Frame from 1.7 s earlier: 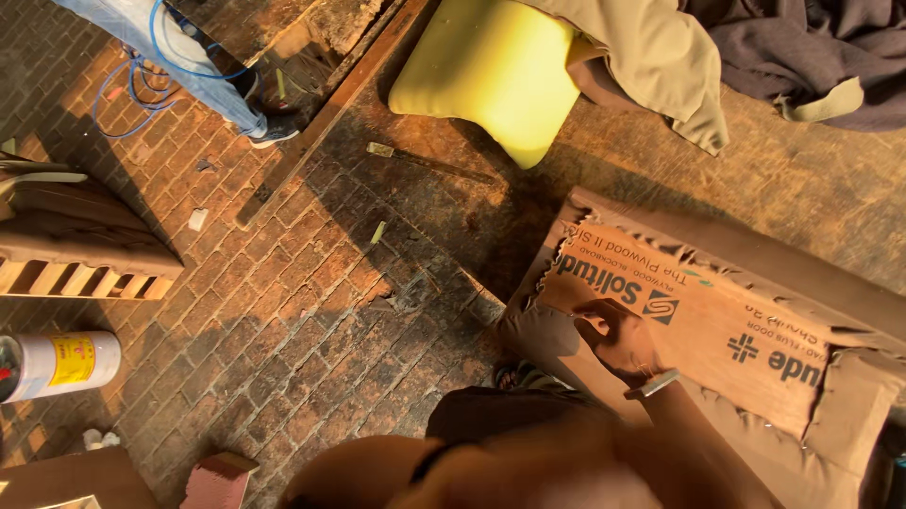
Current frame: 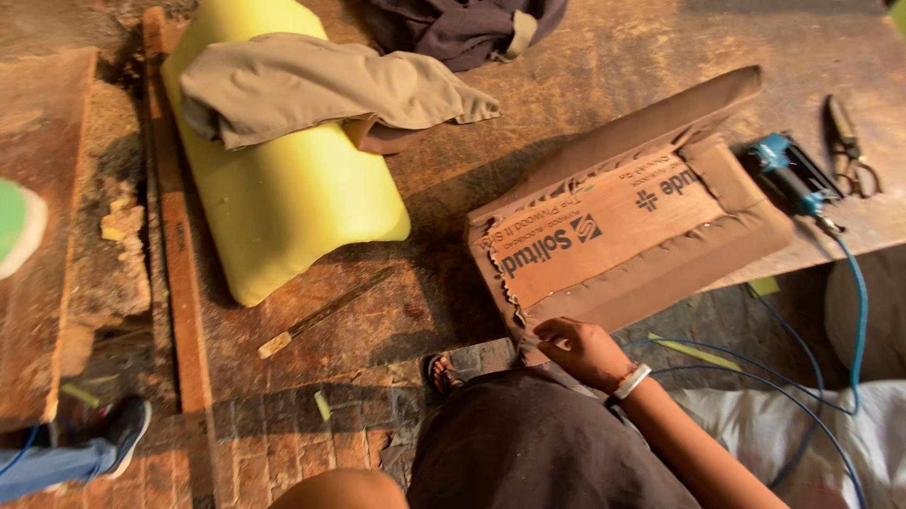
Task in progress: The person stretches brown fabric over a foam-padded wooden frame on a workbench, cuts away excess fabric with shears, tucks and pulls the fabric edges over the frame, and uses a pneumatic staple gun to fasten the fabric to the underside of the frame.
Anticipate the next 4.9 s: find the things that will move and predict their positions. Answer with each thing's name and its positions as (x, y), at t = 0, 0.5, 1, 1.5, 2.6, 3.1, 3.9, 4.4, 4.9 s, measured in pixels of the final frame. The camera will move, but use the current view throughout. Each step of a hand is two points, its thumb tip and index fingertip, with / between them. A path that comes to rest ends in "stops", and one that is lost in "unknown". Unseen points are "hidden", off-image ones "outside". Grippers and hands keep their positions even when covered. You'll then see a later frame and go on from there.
right hand: (543, 346)/(539, 333) (561, 338)/(554, 325) (556, 333)/(549, 320) (547, 335)/(536, 323) (546, 304)/(541, 308) (540, 308)/(534, 311) (617, 313)/(608, 315) (618, 318)/(609, 320) (613, 308)/(604, 309)

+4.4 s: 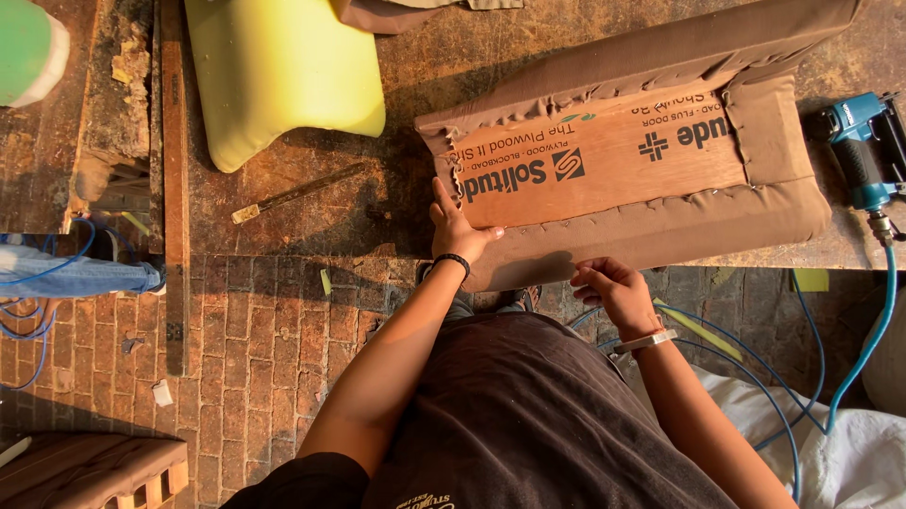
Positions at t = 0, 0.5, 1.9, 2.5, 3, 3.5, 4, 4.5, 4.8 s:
brown fabric-covered padded wooden frame: (623, 153) (625, 150) (673, 96) (667, 159) (686, 94) outside outside outside hidden
left hand: (501, 232)/(430, 178) (464, 248)/(431, 198) (451, 50)/(479, 16) (452, 222)/(416, 160) (494, 136)/(468, 125) outside (673, 63)/(668, 64) (685, 199)/(686, 200) (761, 374)/(762, 375)
right hand: (588, 270)/(580, 269) (584, 258)/(576, 256) (889, 56)/(789, 61) (748, 213)/(708, 190) (749, 129)/(722, 140) outside (780, 150)/(762, 150) (697, 283)/(686, 278) (681, 425)/(674, 415)

